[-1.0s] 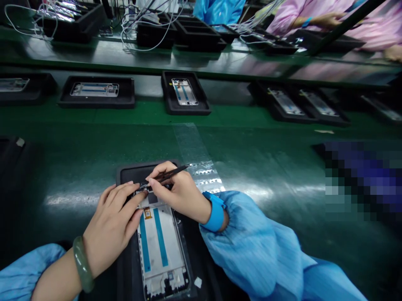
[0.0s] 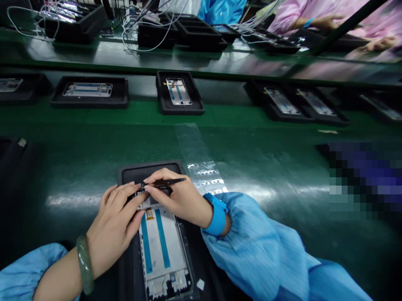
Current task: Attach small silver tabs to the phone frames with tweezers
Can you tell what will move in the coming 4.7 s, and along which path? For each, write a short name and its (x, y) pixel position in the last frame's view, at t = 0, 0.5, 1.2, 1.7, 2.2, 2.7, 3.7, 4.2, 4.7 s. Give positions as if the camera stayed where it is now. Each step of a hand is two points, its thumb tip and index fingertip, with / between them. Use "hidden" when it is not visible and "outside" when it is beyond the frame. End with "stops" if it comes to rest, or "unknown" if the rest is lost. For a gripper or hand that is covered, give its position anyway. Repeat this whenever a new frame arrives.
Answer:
black tweezers: (166, 182) (165, 186) (169, 180) (168, 182) (168, 182) (168, 181) (165, 182) (162, 178) (155, 180)

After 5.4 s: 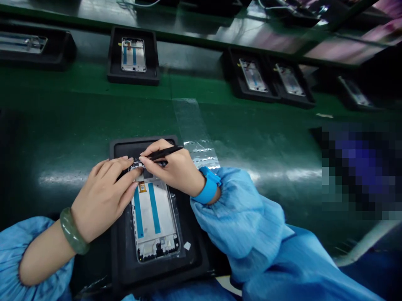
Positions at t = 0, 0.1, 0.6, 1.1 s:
black tweezers: (160, 154) (162, 154) (169, 150) (163, 139)
left hand: (134, 184)/(141, 169) (134, 184)/(142, 170) (132, 185)/(142, 170) (117, 128)/(116, 114)
right hand: (142, 159)/(144, 157) (145, 157)/(145, 157) (148, 154)/(151, 154) (160, 142)/(158, 136)

